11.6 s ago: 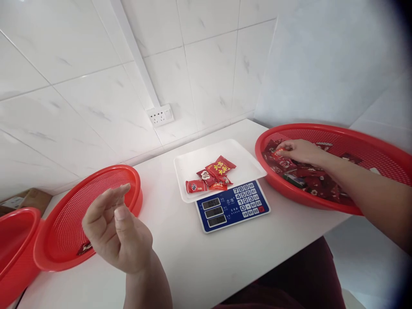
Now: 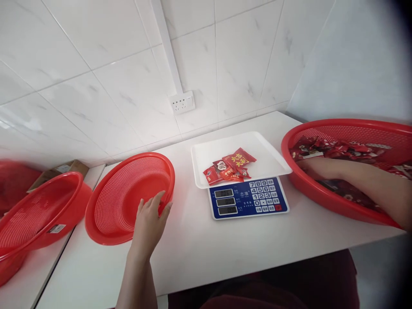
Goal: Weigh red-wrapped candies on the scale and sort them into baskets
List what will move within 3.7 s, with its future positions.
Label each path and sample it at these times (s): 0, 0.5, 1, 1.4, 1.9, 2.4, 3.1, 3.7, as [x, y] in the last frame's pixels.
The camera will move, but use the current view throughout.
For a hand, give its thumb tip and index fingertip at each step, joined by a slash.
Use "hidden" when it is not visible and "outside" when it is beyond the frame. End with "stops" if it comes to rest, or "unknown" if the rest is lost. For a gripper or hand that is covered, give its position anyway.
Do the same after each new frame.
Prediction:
red perforated plastic basket: [129, 197] [135, 208] stops
large red packet with yellow lettering: [239, 160] [239, 160] [237, 147] [167, 170] [133, 238] stops
dark red candy with white label: [221, 166] [221, 166] [221, 166] [219, 162] [218, 157] [216, 153] [152, 222] [152, 222]
red candy packet with small logo: [212, 175] [212, 175] [212, 175] [212, 175] [211, 176] [212, 159] [130, 222] [130, 222]
oblong orange-red candy: [233, 177] [233, 177] [233, 177] [233, 177] [233, 177] [233, 177] [234, 176] [209, 162]
left hand: [169, 202]/[165, 193] [180, 212]/[180, 199] [214, 229]/[221, 226] [214, 226]/[220, 223] [217, 227]/[223, 225] [216, 226]/[222, 223] stops

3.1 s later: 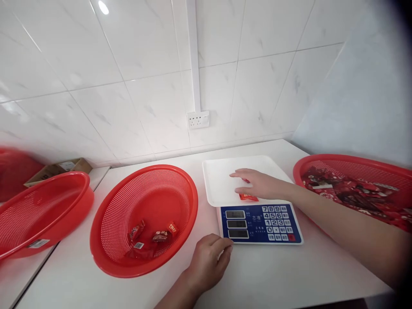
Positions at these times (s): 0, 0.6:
oblong orange-red candy: [248, 197] [224, 179]
right hand: [233, 190]/[228, 176] [224, 183]/[220, 183]

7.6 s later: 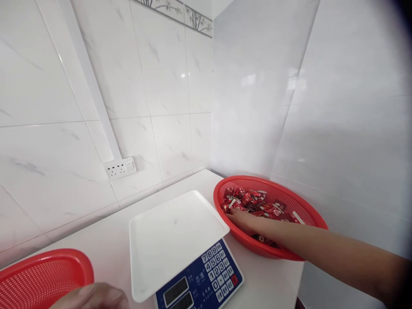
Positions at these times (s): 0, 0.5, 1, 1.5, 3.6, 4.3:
red and white patterned candy: hidden hidden [225, 197] [178, 232] [165, 238] [165, 238]
dark red square candy: hidden hidden [237, 206] [182, 235] [181, 229] [181, 229]
red candy with white print: hidden hidden hidden hidden [235, 192] [189, 234]

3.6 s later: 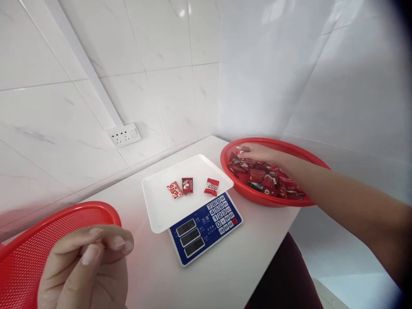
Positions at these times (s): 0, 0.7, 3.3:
red candy with white print: [240, 152] [194, 189] [194, 189]
left hand: [100, 239]/[98, 233] [57, 278]/[59, 266] [98, 249]/[95, 244]
right hand: [238, 156]/[236, 150] [204, 189]/[198, 175] [243, 176]/[244, 172]

